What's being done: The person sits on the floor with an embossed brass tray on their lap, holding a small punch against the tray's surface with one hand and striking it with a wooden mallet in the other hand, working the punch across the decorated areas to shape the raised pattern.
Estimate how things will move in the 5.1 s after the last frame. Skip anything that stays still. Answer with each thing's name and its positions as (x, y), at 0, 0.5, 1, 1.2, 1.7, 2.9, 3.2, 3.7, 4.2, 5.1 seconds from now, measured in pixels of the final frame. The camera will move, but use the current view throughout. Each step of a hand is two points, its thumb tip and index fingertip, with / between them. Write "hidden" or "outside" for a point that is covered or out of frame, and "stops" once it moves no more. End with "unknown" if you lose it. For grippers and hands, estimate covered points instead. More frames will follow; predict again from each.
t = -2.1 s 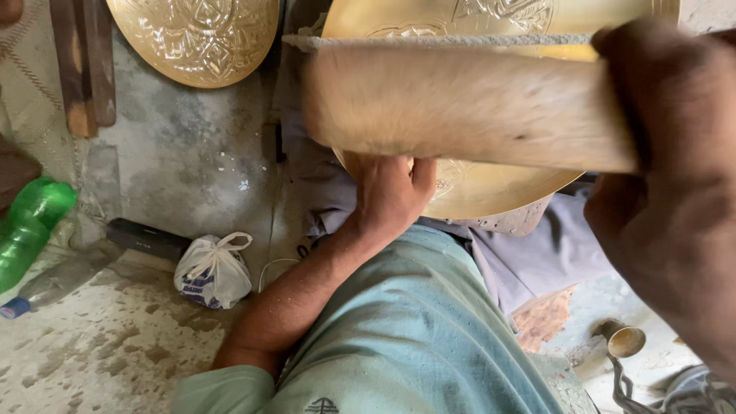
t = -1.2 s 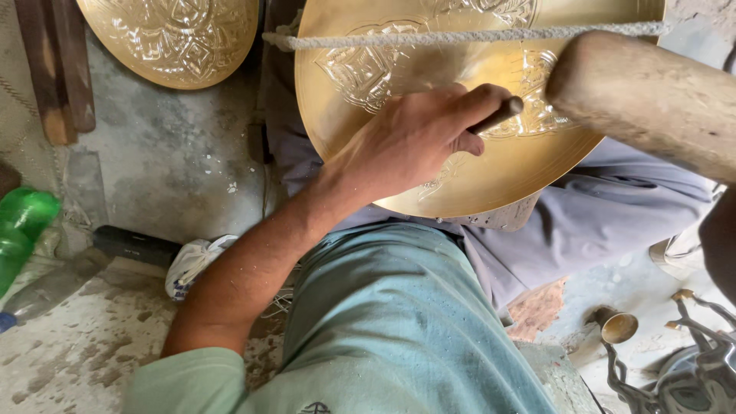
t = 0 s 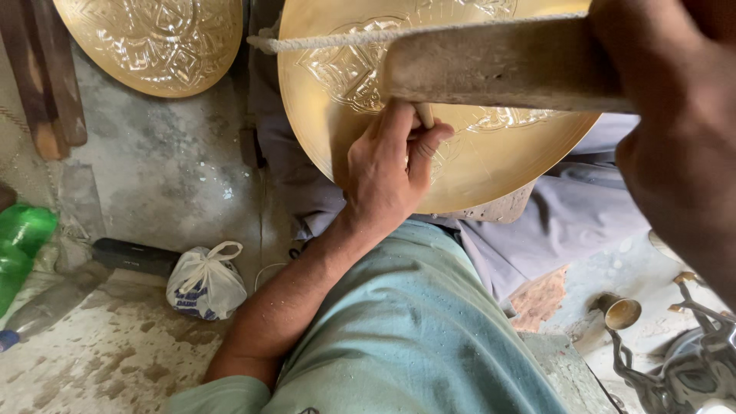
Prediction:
wooden mallet: (541, 67) (561, 90) (595, 73) (631, 91) (686, 174) (570, 234) (594, 234) (587, 194) (620, 108) (580, 92)
slim metal punch: (424, 115) (440, 122) (454, 115) (488, 109) (515, 141) (518, 187) (528, 165) (527, 160) (450, 116) (452, 119)
left hand: (448, 128)/(422, 118) (461, 129)/(438, 116) (471, 134)/(456, 101) (484, 141)/(480, 108) (474, 138)/(507, 134) (497, 169)/(516, 177) (494, 144)/(524, 147) (489, 144)/(507, 144) (465, 137)/(446, 114) (473, 135)/(451, 122)
right hand: (635, 80)/(590, 29) (661, 85)/(635, 34) (674, 84)/(671, 44) (670, 118)/(677, 86) (607, 202)/(653, 177) (557, 250)/(567, 234) (557, 254)/(588, 243) (593, 220)/(613, 193) (664, 162)/(663, 117) (651, 140)/(668, 96)

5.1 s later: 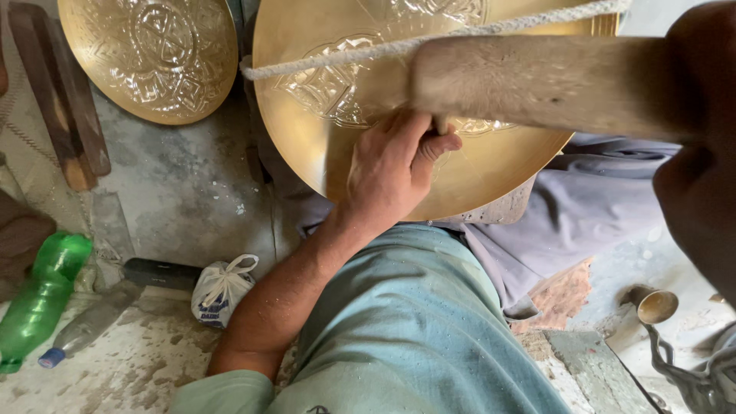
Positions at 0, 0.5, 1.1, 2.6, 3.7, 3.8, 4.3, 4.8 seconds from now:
wooden mallet: (569, 86) (698, 86) (658, 233) (616, 279) (697, 238) (696, 238) (682, 265) (675, 236)
slim metal punch: (439, 125) (498, 123) (274, 126) hidden hidden hidden hidden hidden
thick metal punch: hidden hidden hidden hidden hidden (223, 195) (256, 90) (161, 139)
left hand: (462, 140)/(438, 128) (482, 145)/(485, 122) (315, 130)/(293, 128) (290, 186)/(291, 179) (255, 181)/(247, 171) (237, 191)/(230, 183) (236, 74)/(261, 81) (172, 139)/(178, 132)
right hand: (649, 130)/(660, 84) (651, 173)/(676, 139) (598, 232)/(634, 224) (690, 254)/(685, 243) (675, 215)/(673, 217) (675, 220)/(678, 220) (679, 243)/(699, 238) (658, 216)/(660, 214)

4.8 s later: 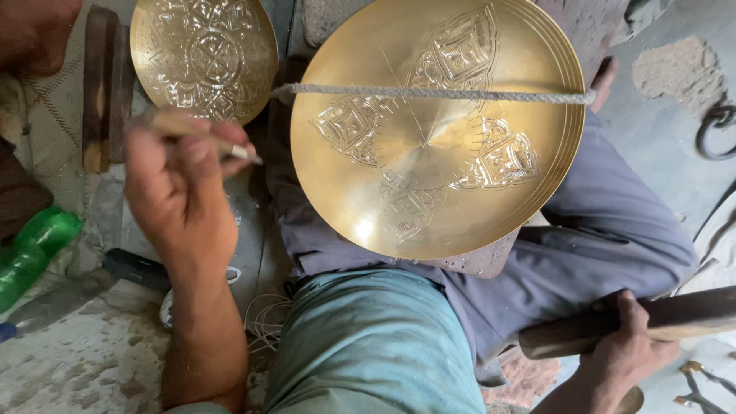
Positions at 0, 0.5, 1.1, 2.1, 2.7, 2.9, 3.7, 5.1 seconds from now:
wooden mallet: (638, 323) (646, 309) (674, 168) (660, 110) (542, 147) (635, 122) (676, 139) (696, 163)
thick metal punch: (201, 136) (402, 151) (448, 153) (443, 155) (445, 168) (446, 160) (450, 162) (458, 169)
left hand: (211, 138)/(215, 134) (428, 178)/(409, 146) (460, 173)/(452, 142) (457, 177)/(442, 159) (458, 181)/(444, 160) (459, 180)/(449, 155) (459, 184)/(453, 156) (458, 194)/(460, 164)
right hand: (624, 301)/(626, 300) (616, 286)/(648, 283) (628, 238)/(695, 204) (627, 152)/(625, 120) (624, 179)/(626, 135) (607, 172)/(623, 117) (630, 174)/(642, 137) (644, 206)/(650, 172)

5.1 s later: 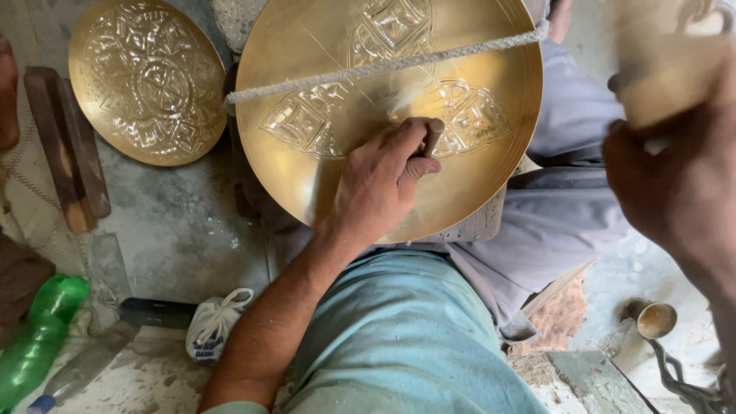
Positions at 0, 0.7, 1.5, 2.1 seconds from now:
wooden mallet: (673, 69) (592, 108) (617, 146) (664, 141)
thick metal punch: (430, 139) (439, 147) (448, 159) (451, 165)
left hand: (437, 164)/(431, 133) (438, 170)/(439, 139) (442, 181)/(448, 151) (437, 182)/(451, 156)
right hand: (628, 128)/(626, 91) (635, 152)/(637, 104) (626, 187)/(628, 148) (614, 189)/(644, 158)

